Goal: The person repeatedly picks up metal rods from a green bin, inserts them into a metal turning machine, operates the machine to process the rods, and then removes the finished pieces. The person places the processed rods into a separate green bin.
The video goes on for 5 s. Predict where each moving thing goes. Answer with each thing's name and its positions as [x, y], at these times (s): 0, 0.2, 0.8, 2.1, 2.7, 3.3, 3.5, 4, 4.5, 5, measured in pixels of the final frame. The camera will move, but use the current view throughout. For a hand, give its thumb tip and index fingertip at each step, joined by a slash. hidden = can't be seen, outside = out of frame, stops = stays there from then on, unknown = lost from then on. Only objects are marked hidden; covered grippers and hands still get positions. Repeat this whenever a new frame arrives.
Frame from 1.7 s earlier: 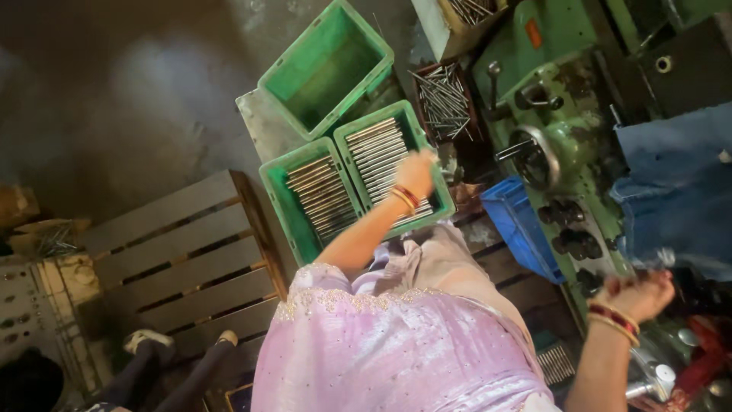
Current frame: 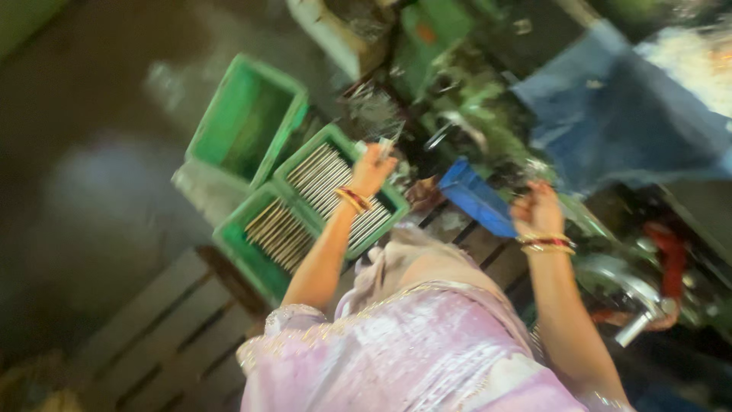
steel rod: [385, 147] [489, 147] [488, 144] [342, 163] [368, 151] [583, 107] outside outside outside outside
metal drive dog ring: [538, 172] [504, 142] [497, 141] [340, 163] [363, 153] [553, 117] outside outside stops
steel handwheel with handle: [618, 288] [618, 288] [618, 288] [627, 283] [639, 290] [683, 295] stops
left hand: [391, 159]/[383, 148] [489, 159]/[494, 130] [492, 140]/[495, 127] [364, 149]/[345, 163] [384, 146]/[364, 159] [600, 112]/[567, 112] outside outside outside outside
right hand: [536, 178]/[536, 183] [517, 152]/[504, 160] [512, 143]/[505, 148] [575, 331]/[571, 337] [636, 363]/[640, 356] outside outside outside outside outside

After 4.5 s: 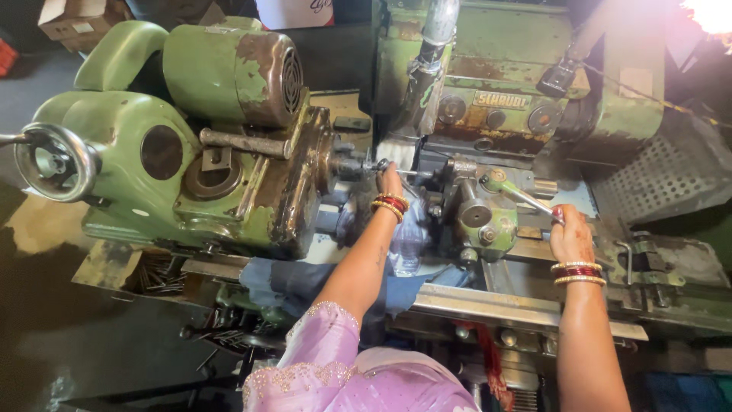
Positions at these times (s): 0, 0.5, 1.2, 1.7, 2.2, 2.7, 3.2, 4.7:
steel rod: [385, 167] [387, 167] [389, 166] [382, 168] [394, 175] [399, 175] [392, 169] hidden
steel rod: [405, 172] [405, 172] [405, 172] [399, 182] [392, 188] [391, 185] [411, 189] [282, 393]
metal drive dog ring: [383, 165] [384, 165] [387, 164] [375, 167] [369, 170] [370, 170] [367, 166] hidden
metal drive dog ring: [368, 167] [368, 167] [368, 167] hidden hidden hidden hidden [321, 359]
left hand: [391, 155]/[396, 165] [394, 155]/[397, 164] [398, 153]/[399, 162] [380, 152]/[384, 162] [376, 154]/[385, 161] [374, 151]/[384, 157] [424, 198]/[409, 187] [297, 384]/[290, 372]
right hand: [559, 219]/[557, 210] [561, 217]/[559, 211] [564, 220]/[557, 211] [557, 218]/[555, 211] [562, 212]/[560, 207] [571, 239]/[575, 212] [599, 346]/[610, 336] [304, 366]/[308, 380]

